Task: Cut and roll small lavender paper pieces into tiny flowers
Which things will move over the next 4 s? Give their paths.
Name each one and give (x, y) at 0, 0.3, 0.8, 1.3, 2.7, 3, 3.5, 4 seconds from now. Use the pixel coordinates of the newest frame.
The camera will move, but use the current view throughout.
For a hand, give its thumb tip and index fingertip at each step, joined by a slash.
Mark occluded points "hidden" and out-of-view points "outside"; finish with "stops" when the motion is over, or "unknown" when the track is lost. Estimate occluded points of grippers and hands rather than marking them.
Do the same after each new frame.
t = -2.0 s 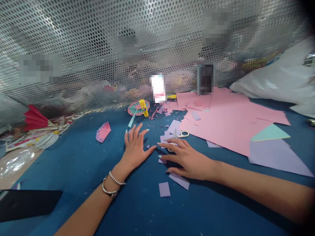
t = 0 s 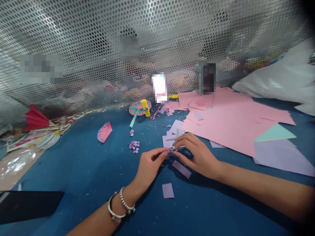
small lavender paper piece: (170, 151) (169, 152) (170, 153) (169, 154) (170, 157) (170, 155) (171, 158) (173, 159)
left hand: (168, 152)/(171, 150) (168, 151)/(168, 149) (170, 153)/(170, 151) (169, 152)/(169, 154) (171, 155)/(172, 158) (170, 154)/(171, 157) (169, 158)/(171, 159) (163, 149)/(169, 156)
right hand: (178, 152)/(176, 150) (171, 150)/(177, 157) (173, 149)/(177, 157) (173, 150)/(176, 159) (172, 155)/(176, 162) (174, 153)/(175, 161) (174, 157)/(178, 164) (179, 160)/(183, 167)

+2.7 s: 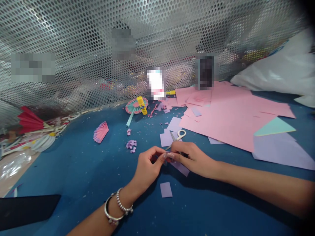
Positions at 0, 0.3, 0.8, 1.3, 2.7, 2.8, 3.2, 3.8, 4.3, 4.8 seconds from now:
small lavender paper piece: (167, 155) (167, 154) (168, 157) (170, 158) (169, 156) (169, 156) (170, 156) (169, 159) (171, 158) (170, 161)
left hand: (168, 154)/(169, 156) (167, 153)/(168, 156) (166, 157)/(168, 158) (159, 148)/(166, 155) (170, 154)/(171, 168) (170, 155)/(173, 165) (171, 157)/(174, 163) (167, 152)/(171, 170) (170, 155)/(172, 172) (169, 159)/(169, 172)
right hand: (169, 154)/(173, 161) (170, 152)/(172, 160) (171, 156)/(175, 163) (175, 159)/(181, 166) (179, 156)/(175, 161) (178, 156)/(174, 162) (172, 160)/(170, 154) (172, 164)/(176, 159) (172, 163)/(178, 160) (171, 165)/(178, 161)

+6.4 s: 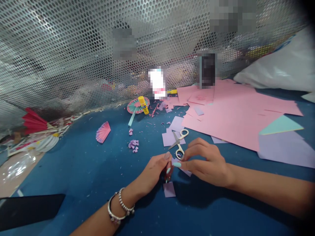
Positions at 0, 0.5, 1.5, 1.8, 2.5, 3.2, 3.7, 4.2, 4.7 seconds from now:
left hand: (168, 152)/(170, 172) (173, 159)/(170, 173) (170, 158)/(168, 172) (173, 159)/(172, 170) (175, 161)/(175, 169) (173, 163)/(175, 171) (173, 161)/(173, 172) (172, 162)/(175, 167) (172, 157)/(173, 155)
right hand: (184, 159)/(180, 167) (180, 162)/(177, 167) (178, 161)/(178, 162) (175, 157)/(173, 152) (174, 156)/(178, 160) (173, 156)/(177, 161) (173, 155)/(176, 158) stops

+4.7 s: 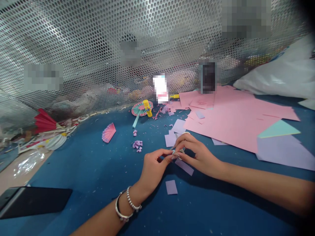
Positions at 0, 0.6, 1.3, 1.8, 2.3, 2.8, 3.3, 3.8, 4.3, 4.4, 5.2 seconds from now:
white-handled scissors: (180, 141) (180, 145) (182, 145) (183, 146) (178, 160) (177, 158) (178, 160) (181, 161) (181, 160) (181, 161) (184, 163)
small lavender paper piece: (173, 155) (169, 150) (169, 148) (167, 145) (159, 141) (161, 142) (163, 144) (166, 147) (167, 147) (167, 148) (170, 150)
left hand: (175, 155)/(176, 153) (170, 149)/(170, 147) (168, 147)/(170, 145) (165, 144)/(167, 144) (159, 140)/(160, 139) (161, 141)/(163, 141) (159, 142)/(164, 142) (164, 145)/(169, 146) (166, 147)/(170, 151) (167, 148)/(171, 152) (169, 150)/(173, 154)
right hand: (177, 153)/(177, 155) (181, 147)/(182, 136) (188, 148)/(187, 142) (204, 146)/(191, 143) (177, 177)/(182, 170) (175, 173)/(180, 168) (178, 176)/(182, 172) (180, 176)/(182, 173) (181, 176)/(184, 172) (181, 176)/(184, 172) (179, 172)/(188, 175)

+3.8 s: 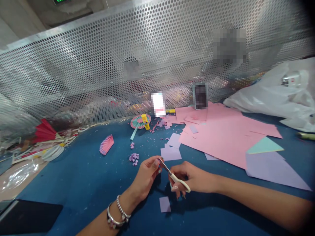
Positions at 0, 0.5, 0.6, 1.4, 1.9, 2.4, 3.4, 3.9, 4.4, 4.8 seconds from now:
white-handled scissors: (172, 175) (173, 174) (173, 175) (175, 177) (175, 178) (175, 177) (181, 166) (181, 170) (177, 176) (172, 181)
left hand: (158, 159)/(163, 160) (160, 161)/(164, 165) (161, 161)/(165, 166) (163, 163)/(166, 168) (163, 163)/(166, 170) (162, 163)/(166, 170) (163, 160)/(166, 163) (162, 162)/(167, 170) (157, 160)/(162, 172) (156, 159)/(157, 171)
right hand: (172, 190)/(175, 188) (173, 191)/(176, 187) (173, 191)/(176, 187) (172, 186)/(180, 189) (171, 187)/(179, 191) (172, 186)/(180, 190) (185, 170)/(189, 170) (186, 175)/(191, 175) (176, 186)/(187, 188) (169, 189)/(179, 195)

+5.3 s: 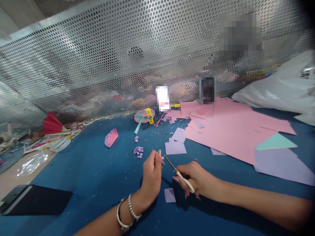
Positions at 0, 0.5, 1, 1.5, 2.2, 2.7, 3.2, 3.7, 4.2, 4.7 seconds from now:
white-handled scissors: (178, 173) (178, 176) (181, 178) (180, 177) (179, 177) (178, 174) (178, 174) (182, 170) (185, 174) (185, 173)
left hand: (159, 153)/(161, 164) (161, 153)/(161, 165) (163, 154)/(161, 166) (163, 153)/(162, 166) (158, 151)/(157, 162) (161, 153)/(161, 165) (162, 154)/(162, 167) (161, 153)/(161, 165) (165, 156)/(165, 168) (165, 157)/(165, 168)
right hand: (174, 184)/(184, 187) (174, 188)/(184, 189) (177, 191)/(187, 191) (177, 187)/(189, 191) (176, 188)/(184, 191) (173, 184)/(182, 187) (177, 185)/(181, 187) (178, 182)/(187, 182) (186, 184)/(194, 182) (189, 178)/(193, 180)

